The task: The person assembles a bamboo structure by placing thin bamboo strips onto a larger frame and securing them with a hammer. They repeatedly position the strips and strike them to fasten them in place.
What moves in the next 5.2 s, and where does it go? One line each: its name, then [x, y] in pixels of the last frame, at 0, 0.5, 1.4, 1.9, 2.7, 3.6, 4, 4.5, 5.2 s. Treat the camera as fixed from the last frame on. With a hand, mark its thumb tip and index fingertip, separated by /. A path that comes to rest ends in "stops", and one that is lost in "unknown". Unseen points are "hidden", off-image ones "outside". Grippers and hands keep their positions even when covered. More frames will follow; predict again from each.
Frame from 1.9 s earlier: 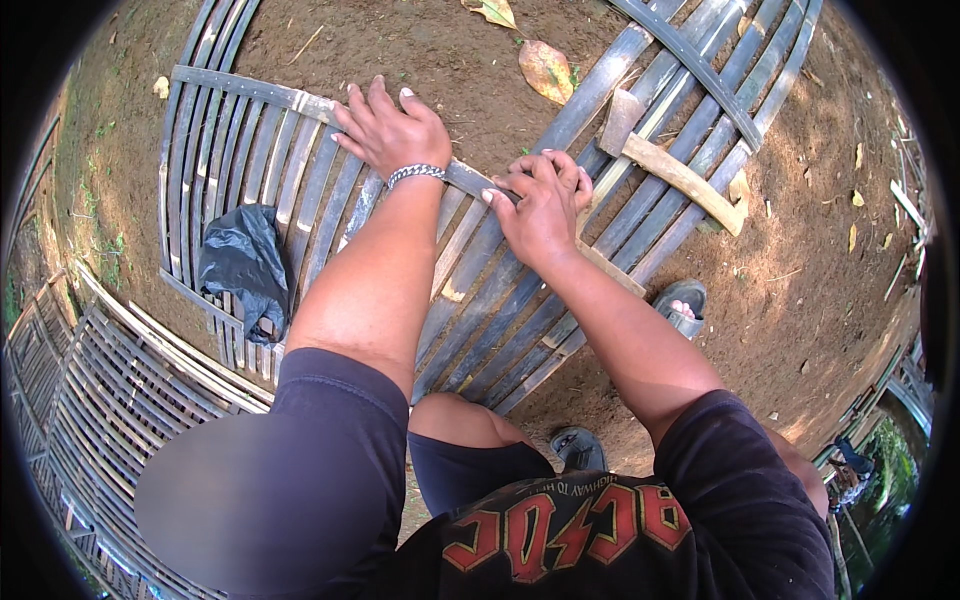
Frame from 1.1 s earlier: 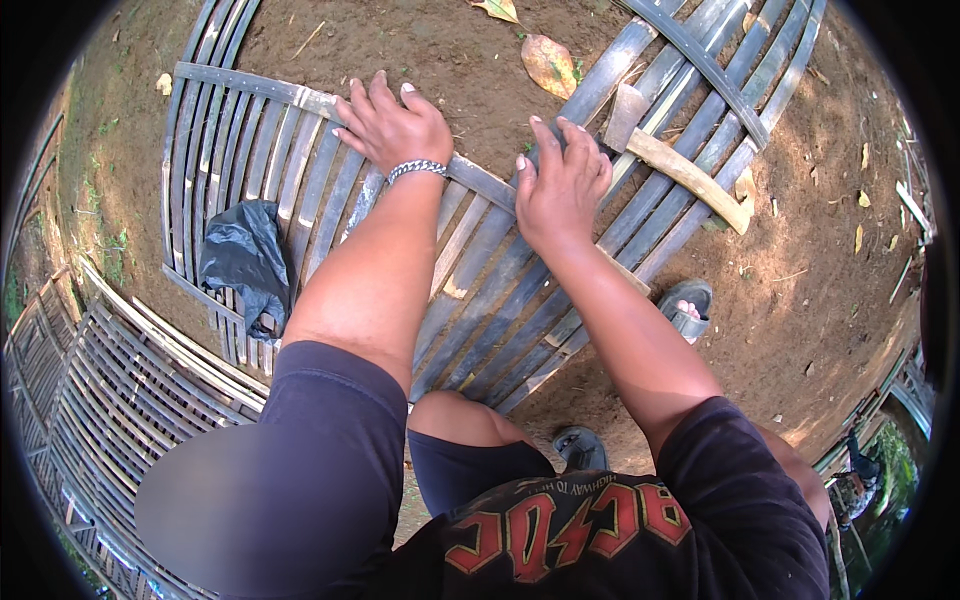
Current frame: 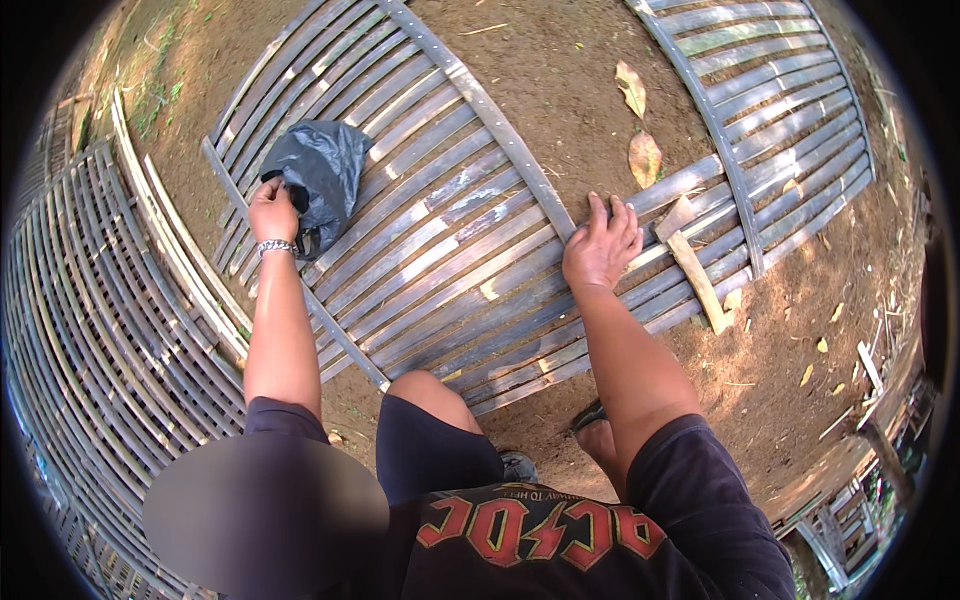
black plastic bag: [319, 175] [298, 173] [311, 165] [311, 164] [310, 163] [315, 168] [320, 175] stops
left hand: [282, 182]/[282, 181] [295, 173]/[281, 168] [314, 169]/[296, 149] [293, 159]/[277, 152] [284, 159]/[272, 158] [285, 181]/[277, 170] [230, 215]/[223, 210] [547, 206]/[541, 201] [551, 206]/[549, 201]

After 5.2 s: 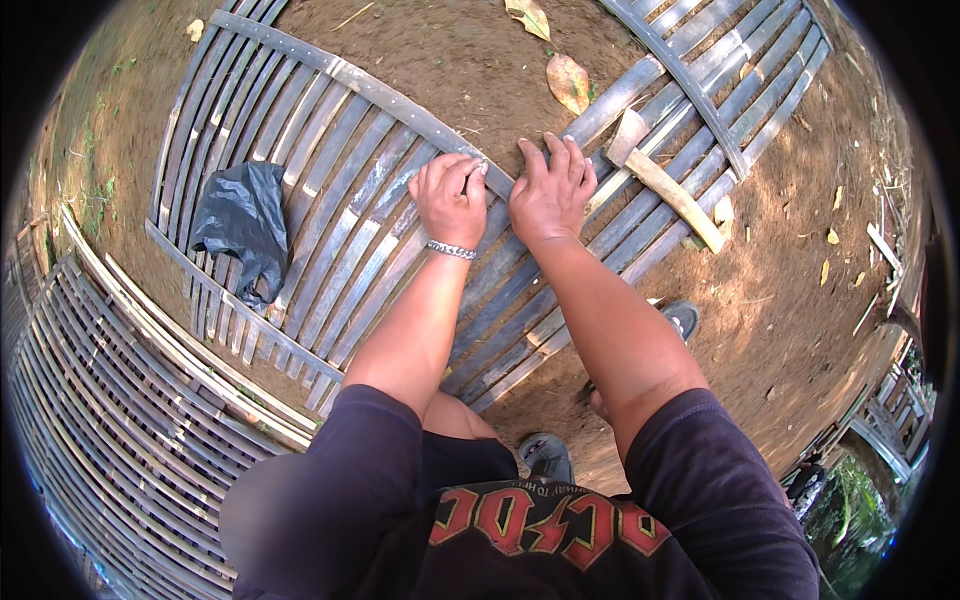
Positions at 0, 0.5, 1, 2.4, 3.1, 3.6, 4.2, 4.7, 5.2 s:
wooden-handled hatchet: [662, 181] [662, 181] [658, 165] [544, 185] [535, 186] [563, 151] [572, 117] [565, 117] [555, 169]
left hand: [482, 169]/[477, 164] [481, 166]/[476, 165] [484, 162]/[478, 162] [487, 165]/[482, 164] [485, 167]/[480, 164] [485, 167]/[481, 164] [433, 113]/[424, 91] [466, 81]/[441, 48] [459, 80]/[443, 47]
right hand: [524, 174]/[525, 143] [560, 179]/[572, 145] [687, 230]/[696, 192] [575, 250]/[576, 209] [572, 250]/[571, 211] [562, 232]/[574, 197] [535, 177]/[553, 160] [531, 188]/[550, 164] [583, 243]/[584, 202]

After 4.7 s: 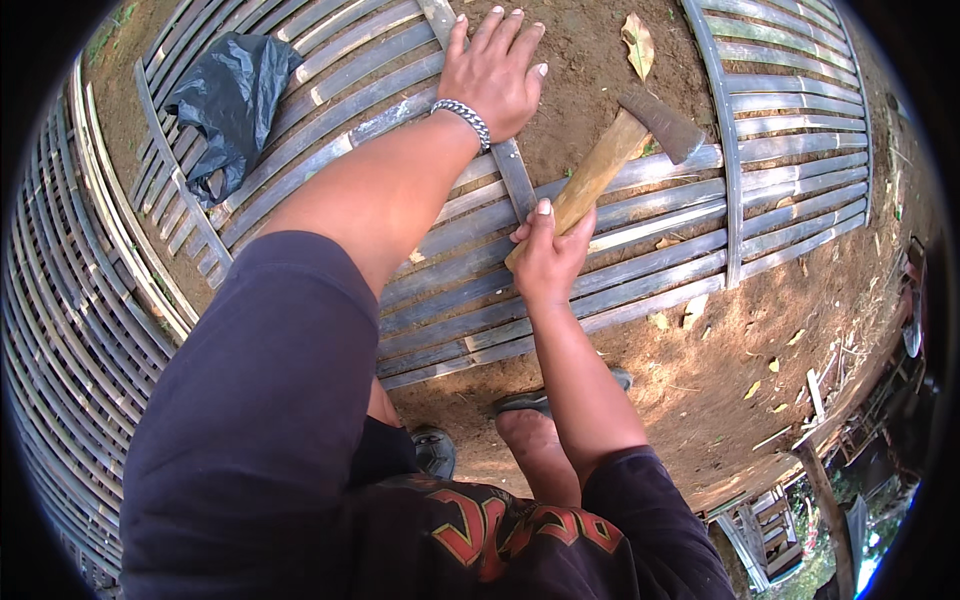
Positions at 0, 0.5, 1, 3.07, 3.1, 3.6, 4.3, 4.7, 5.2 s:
wooden-handled hatchet: [610, 154] [573, 195] [611, 216] [663, 315] [623, 266] [625, 211] [558, 203] [633, 217] [626, 208]
right hand: [544, 203]/[570, 187] [564, 277]/[585, 240] [565, 280]/[593, 245] [571, 277]/[581, 270] [569, 276]/[580, 272] [588, 276]/[601, 262] [566, 275]/[580, 262] [563, 246]/[577, 238] [558, 245]/[567, 247]

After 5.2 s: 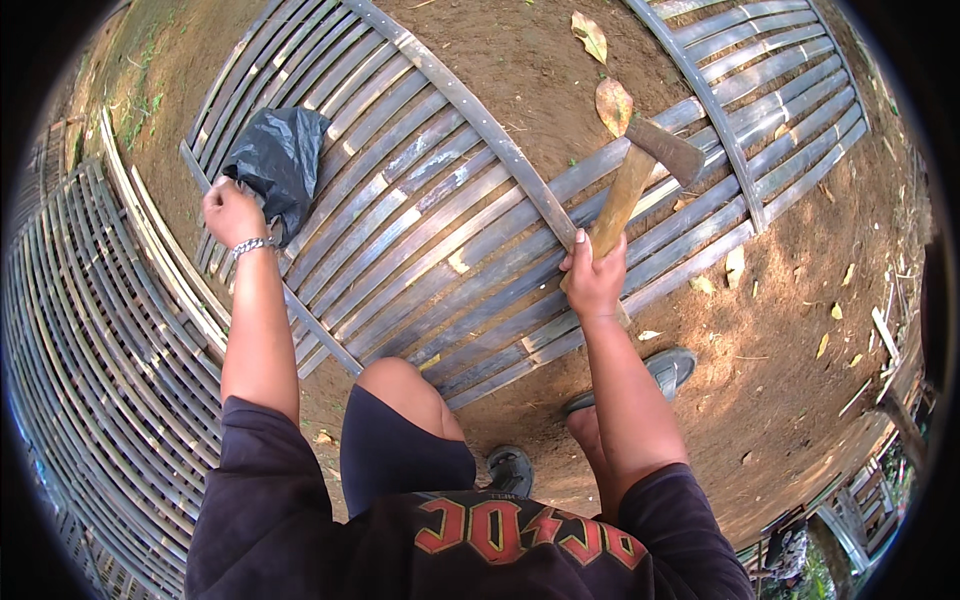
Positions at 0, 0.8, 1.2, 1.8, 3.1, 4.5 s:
wooden-handled hatchet: [630, 180] [623, 178] [623, 179] [615, 177] [598, 181] [614, 182]
left hand: [224, 178]/[232, 177] [290, 175]/[278, 150] [285, 180]/[278, 160] [203, 218]/[201, 213] [465, 225]/[464, 212] [508, 191]/[518, 169]
right hand: [580, 231]/[590, 232] [573, 233]/[587, 234] [574, 234]/[588, 233] [566, 233]/[582, 228] [559, 238]/[580, 226] [569, 238]/[583, 235]

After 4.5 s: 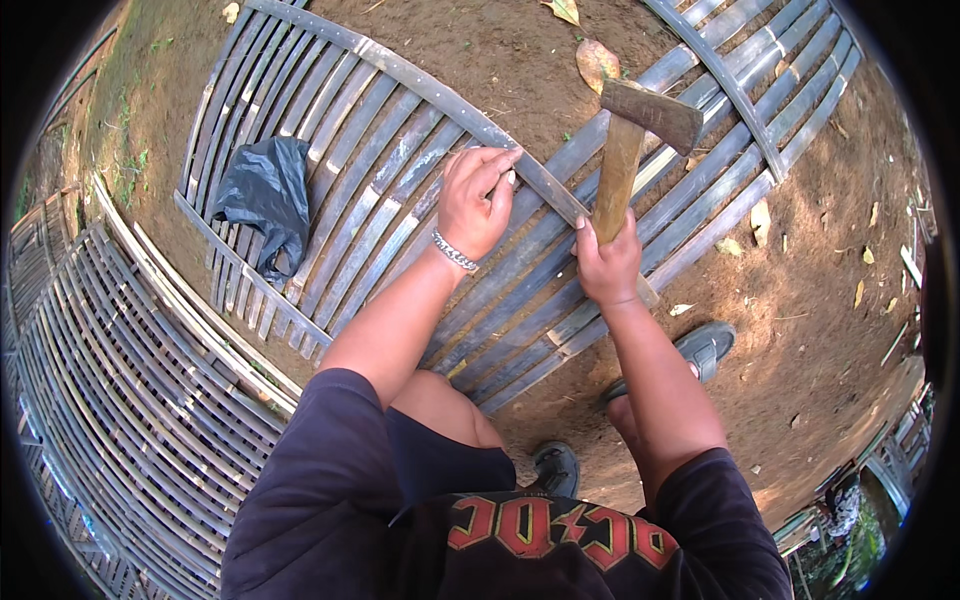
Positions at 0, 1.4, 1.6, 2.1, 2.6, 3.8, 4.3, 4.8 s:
wooden-handled hatchet: [622, 151] [620, 154] [622, 151] [625, 153] [625, 150] [590, 201] [631, 134] [624, 133]
small metal nail: [514, 165] [528, 166] [529, 165] [530, 164] [532, 163] [534, 165] [534, 160] [521, 164]
left hand: [510, 180]/[517, 155] [526, 168]/[521, 166] [527, 168]/[521, 165] [529, 166]/[523, 165] [531, 167]/[524, 168] [534, 169]/[527, 169] [534, 167]/[527, 165] [496, 62]/[471, 35]
right hand: [585, 219]/[599, 213] [577, 225]/[597, 214] [577, 226]/[599, 215] [578, 227]/[599, 215] [581, 224]/[600, 213] [609, 270]/[613, 232] [597, 219]/[610, 193] [588, 204]/[601, 195]

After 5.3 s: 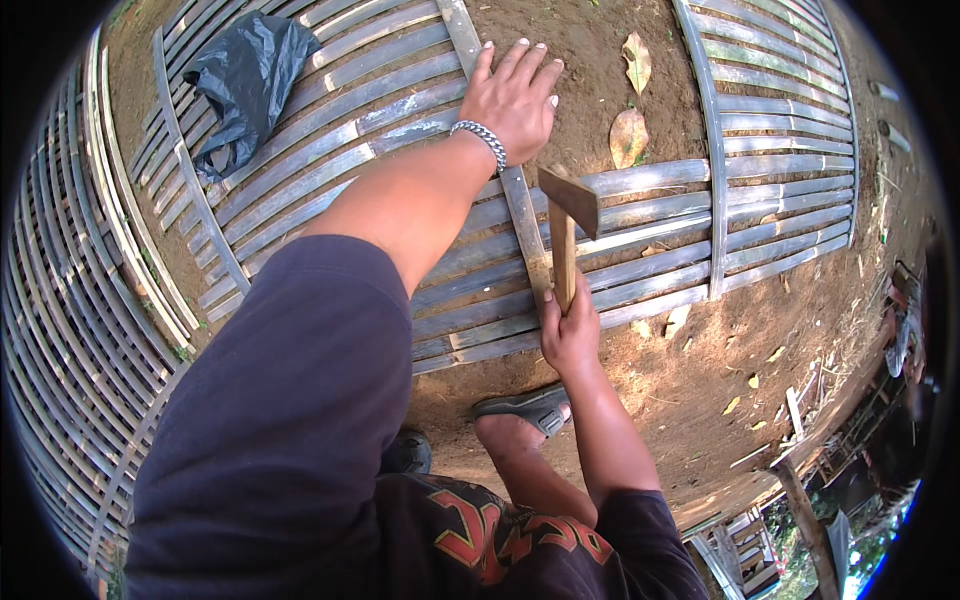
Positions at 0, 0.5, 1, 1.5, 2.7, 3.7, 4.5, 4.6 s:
wooden-handled hatchet: [564, 232] [587, 237] [553, 231] [599, 256] [555, 233] [622, 215] [618, 205] [617, 204]
right hand: [550, 294]/[567, 263] [565, 299]/[586, 268] [559, 293]/[567, 264] [566, 294]/[576, 265] [562, 293]/[568, 275] [545, 238]/[563, 232] stops

